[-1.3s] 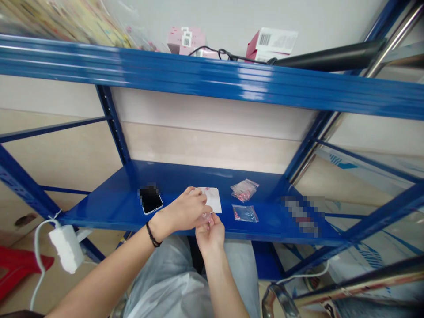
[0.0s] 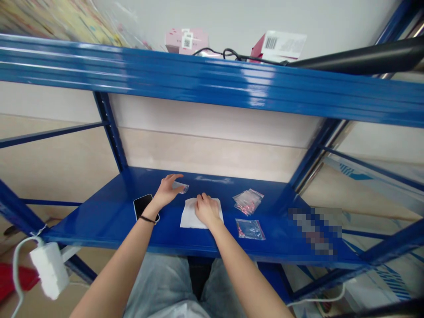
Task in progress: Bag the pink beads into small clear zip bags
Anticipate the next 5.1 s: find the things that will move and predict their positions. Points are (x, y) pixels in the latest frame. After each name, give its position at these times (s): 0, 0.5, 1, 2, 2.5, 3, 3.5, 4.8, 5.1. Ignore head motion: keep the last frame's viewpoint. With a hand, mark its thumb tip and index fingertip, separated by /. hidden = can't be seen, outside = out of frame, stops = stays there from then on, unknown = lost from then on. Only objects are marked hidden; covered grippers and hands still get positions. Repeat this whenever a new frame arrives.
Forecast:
small clear zip bag: (250, 230) (250, 230) (242, 223) (200, 260) (201, 237) (200, 238) (202, 249) (211, 243) (209, 237)
left hand: (182, 188)/(183, 178) (191, 223)/(195, 222) (201, 252)/(208, 251) (200, 263)/(207, 261) (202, 228)/(206, 234) (194, 228)/(192, 241) (203, 240)/(200, 251) (213, 237)/(216, 238) (207, 234)/(214, 226)
right hand: (198, 203)/(198, 202) (251, 207)/(253, 212) (252, 217)/(252, 226) (202, 259)/(199, 271) (200, 231)/(201, 242) (207, 234)/(207, 238) (202, 250)/(203, 258) unknown

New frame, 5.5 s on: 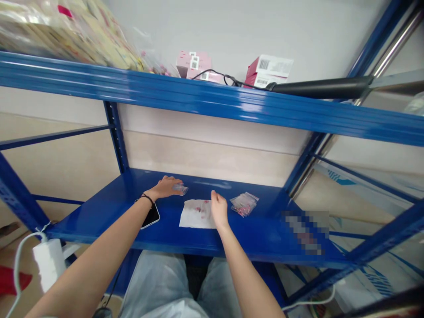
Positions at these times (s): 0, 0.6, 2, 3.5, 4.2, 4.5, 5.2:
small clear zip bag: hidden hidden (245, 201) (249, 199) (206, 227) (206, 231) (202, 233)
left hand: (182, 193)/(183, 184) (178, 197)/(182, 185) (178, 193)/(184, 184) (186, 210)/(197, 195) (207, 228)/(209, 228) (208, 228)/(214, 231) (196, 228)/(195, 236)
right hand: (213, 192)/(211, 204) (199, 202)/(199, 204) (211, 193)/(209, 197) (255, 195)/(255, 198) (208, 225)/(206, 231) (205, 226)/(206, 234) (208, 231)/(208, 236)

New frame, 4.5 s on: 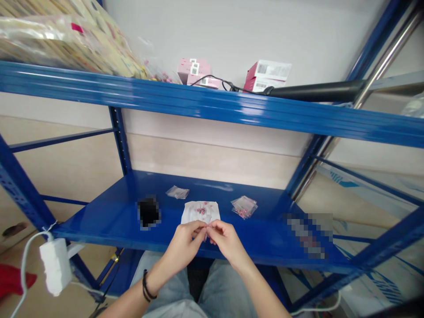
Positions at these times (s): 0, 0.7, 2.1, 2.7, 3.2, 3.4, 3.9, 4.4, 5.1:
small clear zip bag: (207, 232) (203, 234) (206, 221) (214, 228) (199, 214) (181, 193) (178, 193) (176, 195) (172, 198)
left hand: (209, 229)/(214, 233) (197, 229)/(196, 237) (203, 223)/(205, 213) (213, 225)/(214, 234) (201, 222)/(210, 209) (184, 202)/(188, 191) (179, 206)/(183, 190) (188, 200)/(185, 188) (187, 210)/(199, 206)
right hand: (206, 227)/(207, 235) (209, 233)/(209, 237) (218, 219)/(216, 217) (212, 219)/(212, 216) (220, 218)/(218, 216) (226, 197)/(225, 204) (199, 202)/(199, 205) (202, 195)/(204, 197) (255, 199)/(253, 200)

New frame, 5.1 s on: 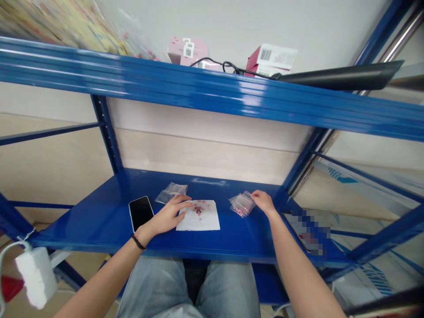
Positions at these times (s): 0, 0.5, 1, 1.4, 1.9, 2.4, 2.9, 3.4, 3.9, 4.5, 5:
small clear zip bag: (245, 201) (231, 209) (204, 234) (201, 237) (196, 242) (197, 244) (194, 257) (199, 248) (198, 224) (210, 225) (174, 190)
left hand: (183, 212)/(195, 206) (203, 231)/(213, 218) (203, 232)/(210, 227) (201, 234)/(209, 233) (200, 231)/(200, 240) (197, 229)/(197, 242) (197, 237)/(194, 247) (211, 272)/(213, 234) (204, 233)/(205, 215) (210, 220)/(208, 221) (177, 192)/(180, 182)
right hand: (253, 197)/(251, 198) (228, 209)/(229, 207) (203, 226)/(204, 235) (201, 230)/(201, 240) (198, 235)/(196, 246) (200, 234)/(203, 246) (206, 246)/(199, 252) (205, 246)/(205, 248) (216, 213)/(212, 214) (208, 214)/(208, 209) (215, 192)/(210, 203)

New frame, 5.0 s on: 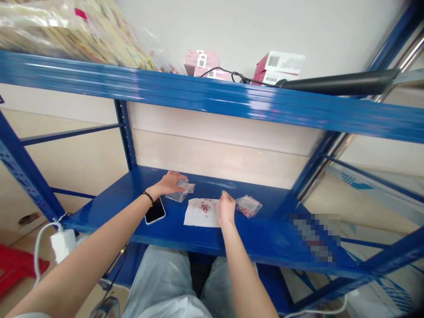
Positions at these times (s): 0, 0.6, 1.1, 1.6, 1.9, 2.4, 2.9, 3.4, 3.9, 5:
small clear zip bag: hidden (248, 203) (246, 203) (245, 203) (247, 203) (244, 201) (217, 217) (213, 229) (210, 235) (209, 235)
left hand: (186, 189)/(188, 180) (192, 200)/(188, 189) (192, 200)/(188, 188) (192, 198)/(189, 189) (192, 197)/(189, 187) (202, 204)/(206, 195) (217, 222)/(221, 226) (214, 225)/(214, 235) (205, 228)/(205, 238) (218, 256)/(221, 229)
right hand: (221, 191)/(216, 200) (201, 197)/(202, 198) (239, 188)/(237, 190) (250, 201)/(251, 200) (254, 198)/(252, 200) (245, 196)/(245, 199) (217, 218)/(216, 222) (210, 229)/(210, 237) (214, 231)/(215, 238) (210, 239)/(211, 241)

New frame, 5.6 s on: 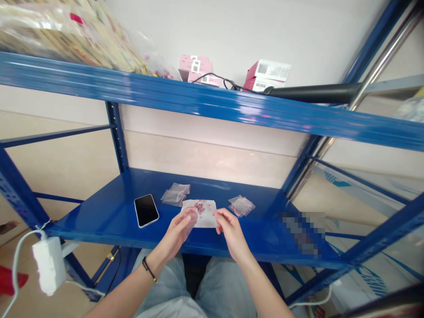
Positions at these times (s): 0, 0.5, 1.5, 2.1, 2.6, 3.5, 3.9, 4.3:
small clear zip bag: (202, 216) (214, 216) (183, 188) (180, 190) stops
small clear zip bag: (242, 206) (242, 206) (242, 206) (242, 206) (242, 206) (247, 210) (224, 217) (202, 240)
left hand: (193, 216)/(198, 210) (207, 221)/(211, 217) (186, 199)/(186, 187) (190, 201)/(185, 190) (189, 199)/(185, 189) (190, 198)/(187, 183) (208, 227)/(214, 223) (205, 236)/(208, 234)
right hand: (215, 213)/(213, 218) (210, 209)/(208, 203) (206, 192)/(205, 198) (197, 198)/(197, 200) (233, 190)/(229, 191) (251, 203)/(252, 205) (226, 213)/(226, 210) (203, 234)/(204, 238)

